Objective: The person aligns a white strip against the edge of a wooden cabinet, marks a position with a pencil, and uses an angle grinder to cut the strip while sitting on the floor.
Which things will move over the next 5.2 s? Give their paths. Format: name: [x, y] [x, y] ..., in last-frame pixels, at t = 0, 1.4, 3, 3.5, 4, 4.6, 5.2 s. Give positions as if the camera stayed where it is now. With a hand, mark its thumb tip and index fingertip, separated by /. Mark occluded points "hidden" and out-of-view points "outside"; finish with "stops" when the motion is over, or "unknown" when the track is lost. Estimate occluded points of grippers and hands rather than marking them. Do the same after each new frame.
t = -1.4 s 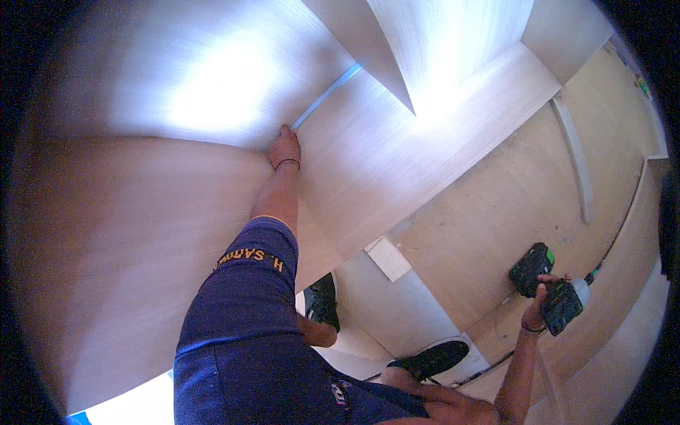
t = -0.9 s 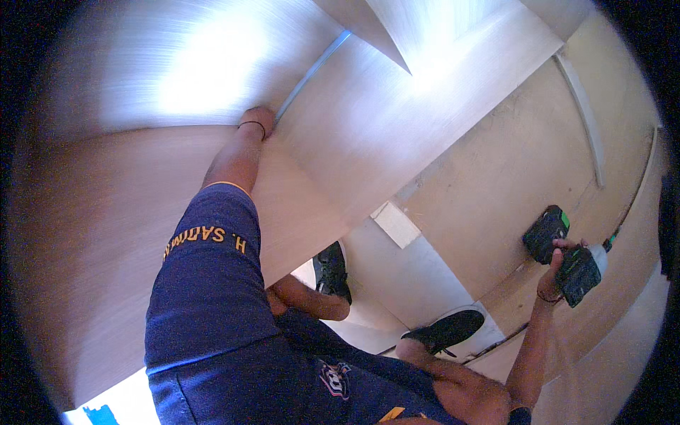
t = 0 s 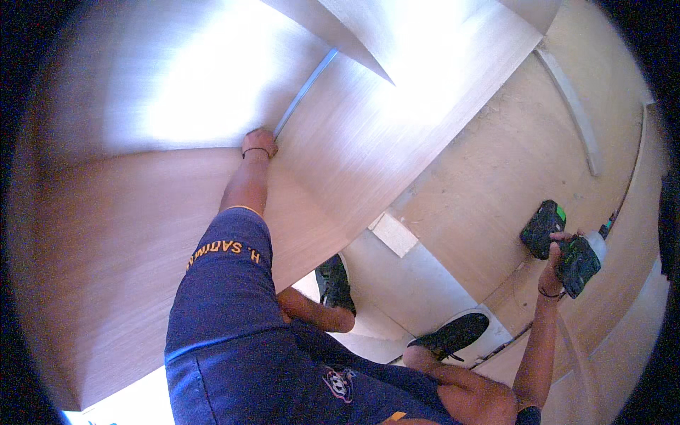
red utility knife: hidden hidden hidden hidden hidden [343, 138] [291, 145]
left hand: [270, 143]/[267, 142] [274, 148]/[271, 145] [442, 195]/[440, 190] [429, 186]/[428, 187] [443, 199]/[442, 198] [344, 355]/[341, 330] [289, 384]/[297, 349]
right hand: [552, 240]/[571, 230] [548, 235]/[556, 229] unknown

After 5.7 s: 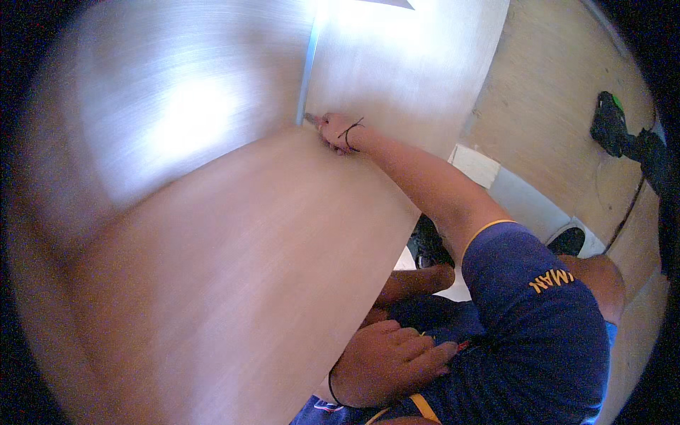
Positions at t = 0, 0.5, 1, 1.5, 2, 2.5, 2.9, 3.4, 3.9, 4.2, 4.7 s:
red utility knife: [320, 123] [316, 128] [317, 129] [336, 134] [327, 136] [319, 139] stops
left hand: [438, 373]/[453, 346] [430, 377]/[461, 349] [431, 376]/[461, 347] [427, 369]/[459, 342] [424, 374]/[449, 353] [422, 371]/[441, 357] [422, 369]/[439, 358] [411, 360]/[427, 351] [415, 356]/[429, 348] stops
right hand: [316, 125]/[322, 132] [315, 123]/[318, 136] [311, 120]/[318, 135] [327, 137]/[345, 135] [293, 96]/[295, 105] [283, 99]/[296, 98] [292, 87]/[301, 89] [292, 93]/[297, 93] [296, 104]/[300, 99] [300, 103]/[308, 104] [291, 97]/[301, 101]

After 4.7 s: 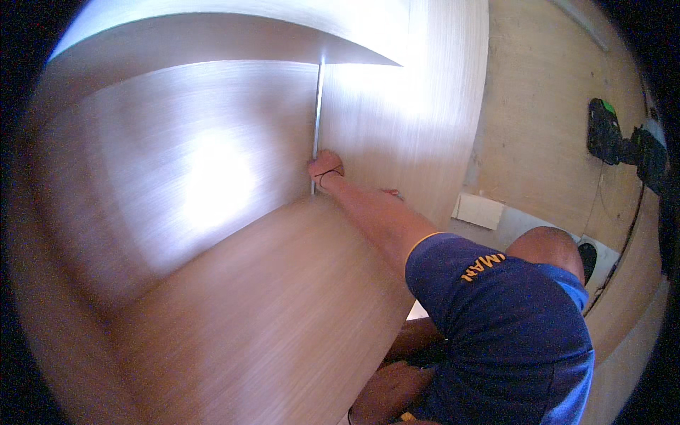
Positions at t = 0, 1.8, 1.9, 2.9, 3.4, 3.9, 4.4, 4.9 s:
silver-white profile strip: [317, 126] [345, 129] [351, 131] hidden hidden hidden outside [142, 409]
left hand: [425, 388]/[439, 382] [440, 323]/[428, 308] [441, 321]/[428, 306] outside [178, 289]/[152, 243] unknown
right hand: [308, 161]/[319, 162] [301, 164]/[314, 178] [307, 162]/[321, 176] unknown

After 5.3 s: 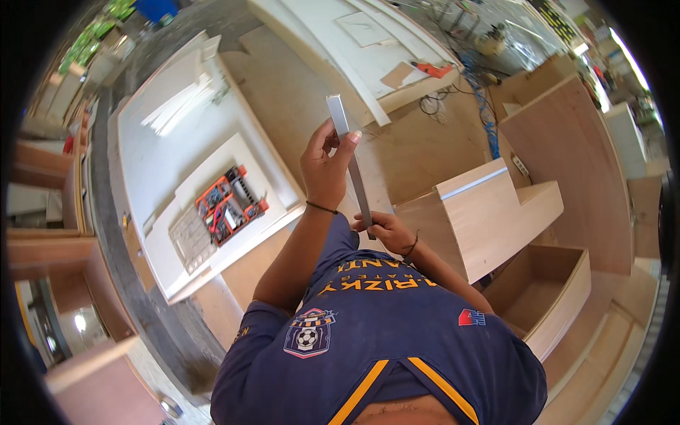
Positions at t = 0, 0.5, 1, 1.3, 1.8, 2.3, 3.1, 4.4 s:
silver-white profile strip: [354, 170] [414, 70] [470, 39] [491, 41] [471, 26] [473, 36] [453, 0] outside
left hand: [354, 136]/[341, 120] [419, 61]/[420, 60] [472, 37]/[472, 37] [492, 40]/[490, 41] [472, 22]/[472, 25] [475, 33]/[471, 37] [457, 3]/[454, 3] outside
right hand: [371, 227]/[357, 221] [403, 127]/[397, 120] [466, 168]/[463, 172] [502, 147]/[501, 149] [520, 145]/[517, 149] [530, 96]/[529, 101] [487, 12]/[487, 13] outside

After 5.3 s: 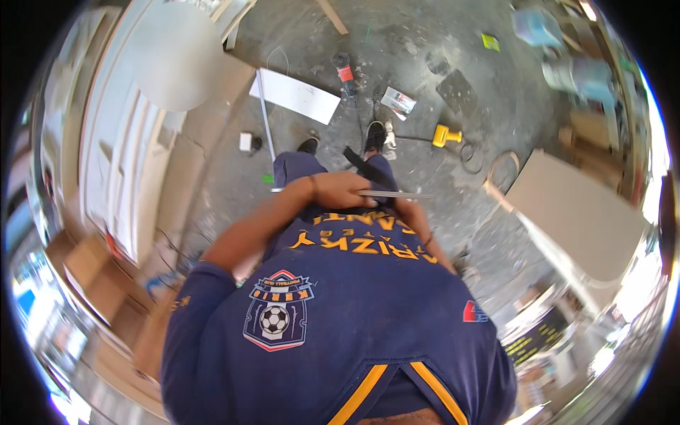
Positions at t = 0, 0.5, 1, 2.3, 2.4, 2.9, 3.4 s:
silver-white profile strip: [367, 192] [345, 194] [302, 146] [309, 127] stops
left hand: [370, 207]/[359, 203] [361, 186]/[352, 188] [307, 135]/[303, 134] [363, 104]/[348, 101] [362, 105]/[349, 101] [362, 110]/[349, 104] [363, 109]/[352, 106]
right hand: [382, 212]/[378, 207] [416, 196]/[424, 195] [399, 137]/[402, 139] [346, 80]/[340, 85] stops

